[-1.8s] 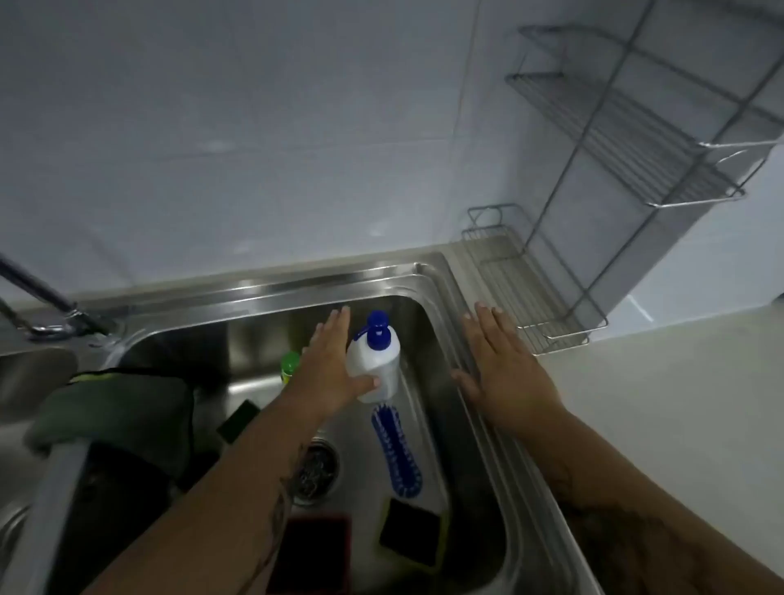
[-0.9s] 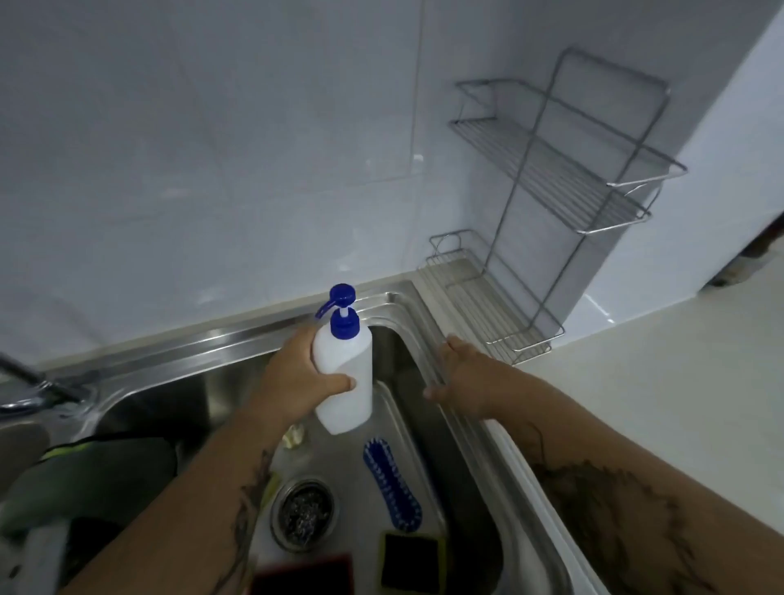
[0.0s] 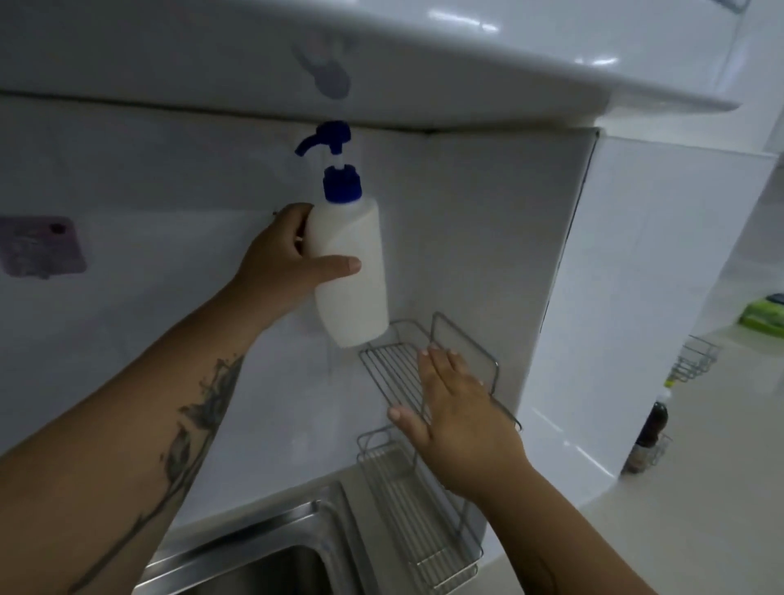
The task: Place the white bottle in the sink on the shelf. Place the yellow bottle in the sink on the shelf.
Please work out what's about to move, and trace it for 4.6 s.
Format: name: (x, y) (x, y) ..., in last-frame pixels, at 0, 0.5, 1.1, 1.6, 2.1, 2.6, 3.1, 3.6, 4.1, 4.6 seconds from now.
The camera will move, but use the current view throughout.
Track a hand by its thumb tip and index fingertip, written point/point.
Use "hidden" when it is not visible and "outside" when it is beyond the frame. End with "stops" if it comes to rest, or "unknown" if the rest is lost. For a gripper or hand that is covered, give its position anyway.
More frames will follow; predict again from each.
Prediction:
white pump bottle: (348, 258) (400, 285) stops
yellow bottle with green cap: outside outside outside outside outside outside (177, 492) (386, 300) (403, 333) (399, 329)
left hand: (356, 261)/(331, 213) (413, 286)/(394, 248) (367, 315)/(338, 275) (180, 589)/(169, 560) outside outside (207, 480)/(185, 457) (409, 302)/(388, 281) (431, 343)/(404, 321) (421, 343)/(364, 317)
right hand: (395, 402)/(422, 342) (395, 403)/(425, 345) (395, 413)/(423, 355) outside/(300, 535) outside outside (342, 546)/(355, 443) (456, 414)/(446, 378) stops

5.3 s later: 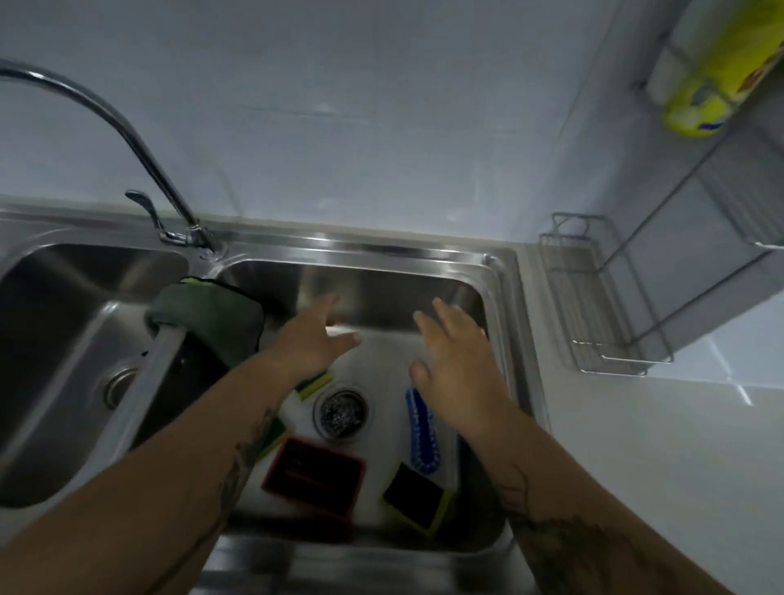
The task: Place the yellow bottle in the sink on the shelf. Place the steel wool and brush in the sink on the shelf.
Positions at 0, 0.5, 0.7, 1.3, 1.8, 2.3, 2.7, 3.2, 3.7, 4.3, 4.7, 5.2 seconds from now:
steel wool scrubber: (342, 413) (342, 413) (347, 408) (331, 354) (470, 103) (722, 12) (645, 85) outside outside (746, 179) (742, 164) (742, 164)
blue scrub brush: (423, 429) (423, 429) (412, 401) (410, 369) (748, 16) outside outside outside stops
left hand: (362, 335)/(338, 294) (343, 442)/(353, 396) (337, 415)/(348, 393) (332, 347)/(331, 335) (460, 84)/(453, 73) outside (655, 57)/(653, 18) outside outside outside (753, 103)/(707, 42) (297, 322)/(286, 289)
right hand: (413, 356)/(419, 309) (398, 452)/(415, 395) (409, 441)/(411, 386) (415, 388)/(429, 348) (750, 96)/outside outside outside outside outside outside outside (380, 313)/(392, 237)

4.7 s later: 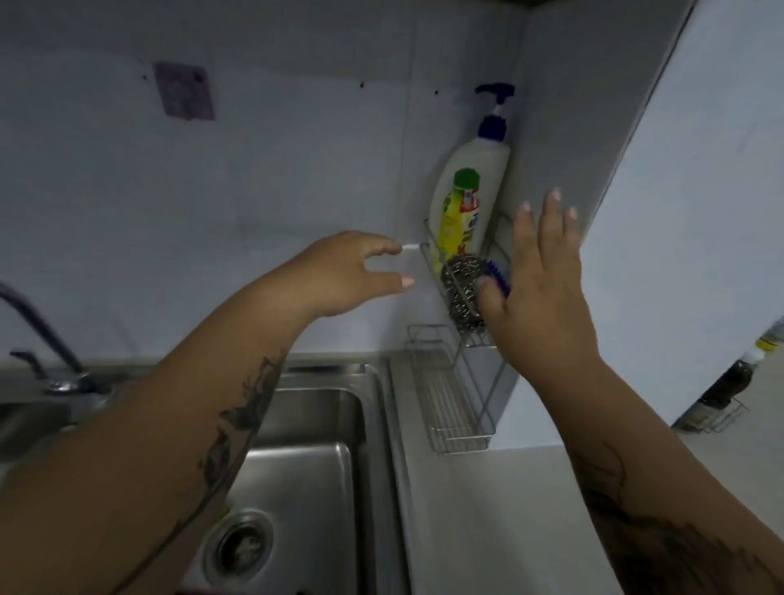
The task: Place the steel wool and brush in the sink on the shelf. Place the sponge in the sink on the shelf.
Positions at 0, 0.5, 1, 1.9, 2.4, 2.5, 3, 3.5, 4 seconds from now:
green and yellow sponge: (182, 515) (182, 515) (168, 508) (231, 412) (422, 332) (430, 338) (426, 352) (436, 373) (436, 373)
green and yellow sponge: hidden (86, 590) (125, 592) (164, 510) (291, 367) (303, 365) (314, 395) (406, 336) (443, 352)
left hand: (413, 278)/(402, 243) (162, 455)/(158, 425) outside/(142, 553) (170, 537)/(174, 474) (296, 387)/(297, 329) (308, 387)/(307, 329) (316, 415)/(314, 360) (407, 356)/(408, 306) (440, 369)/(438, 344)
right hand: (486, 276)/(527, 208) (233, 434)/(242, 369) (169, 532)/(176, 487) (226, 434)/(230, 389) (410, 346)/(424, 320) (422, 355)/(433, 328) (423, 371)/(427, 345) (428, 420)/(441, 398) (440, 451)/(450, 422)

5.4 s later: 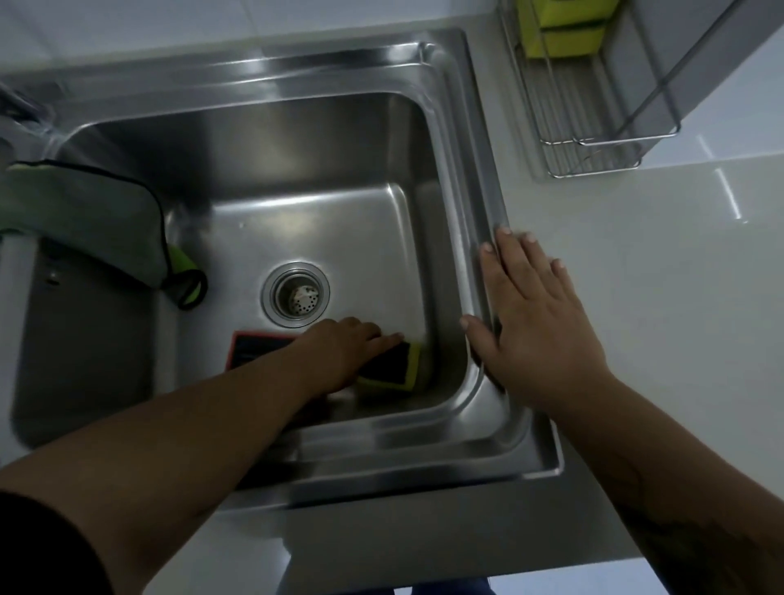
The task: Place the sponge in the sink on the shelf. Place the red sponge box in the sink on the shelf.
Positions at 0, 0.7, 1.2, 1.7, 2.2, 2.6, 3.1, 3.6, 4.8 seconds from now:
dark green and yellow sponge: (390, 364) (404, 375) (396, 159) outside outside stops
red and black sponge box: (257, 352) (257, 352) (257, 352) (257, 352) (257, 352) (257, 352) (290, 370) (288, 350) (611, 94)
left hand: (354, 361)/(401, 328) (385, 356)/(377, 358) (369, 155)/(378, 163) outside outside (349, 166)/(343, 136) (270, 382)/(286, 347) (286, 338)/(289, 322) (636, 15)/(626, 32)
right hand: (466, 315)/(488, 240) (477, 292)/(509, 213) (528, 179)/(577, 92) (551, 109)/(590, 78) (548, 111)/(586, 78) (491, 191)/(534, 99) (458, 295)/(485, 225) (457, 295)/(487, 223) (554, 254)/(582, 199)

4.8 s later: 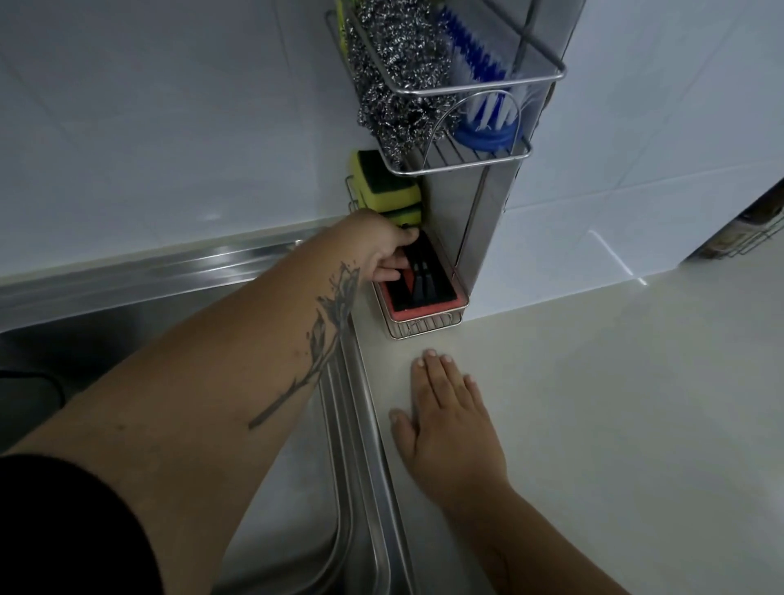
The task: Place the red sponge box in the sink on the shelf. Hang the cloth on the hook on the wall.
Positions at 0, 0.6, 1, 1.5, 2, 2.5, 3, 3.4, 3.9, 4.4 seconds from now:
green and grey cloth: outside outside outside (29, 400) (19, 400) outside outside outside (10, 206) (13, 151)
left hand: (421, 230)/(418, 239) (370, 254)/(344, 236) outside outside outside outside outside outside outside outside
right hand: (397, 407)/(418, 354) (397, 402)/(409, 360) (32, 390)/(51, 341) outside outside outside unknown

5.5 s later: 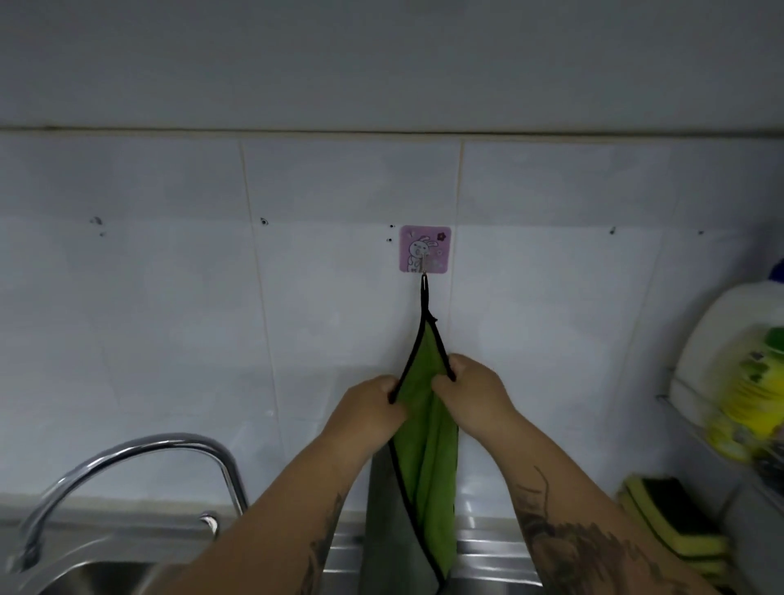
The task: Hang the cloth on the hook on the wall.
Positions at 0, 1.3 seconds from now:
green and grey cloth: (416, 454) (408, 501)
left hand: (403, 402)/(408, 412) (294, 516)/(283, 512)
right hand: (438, 374)/(437, 389) (523, 530)/(566, 513)

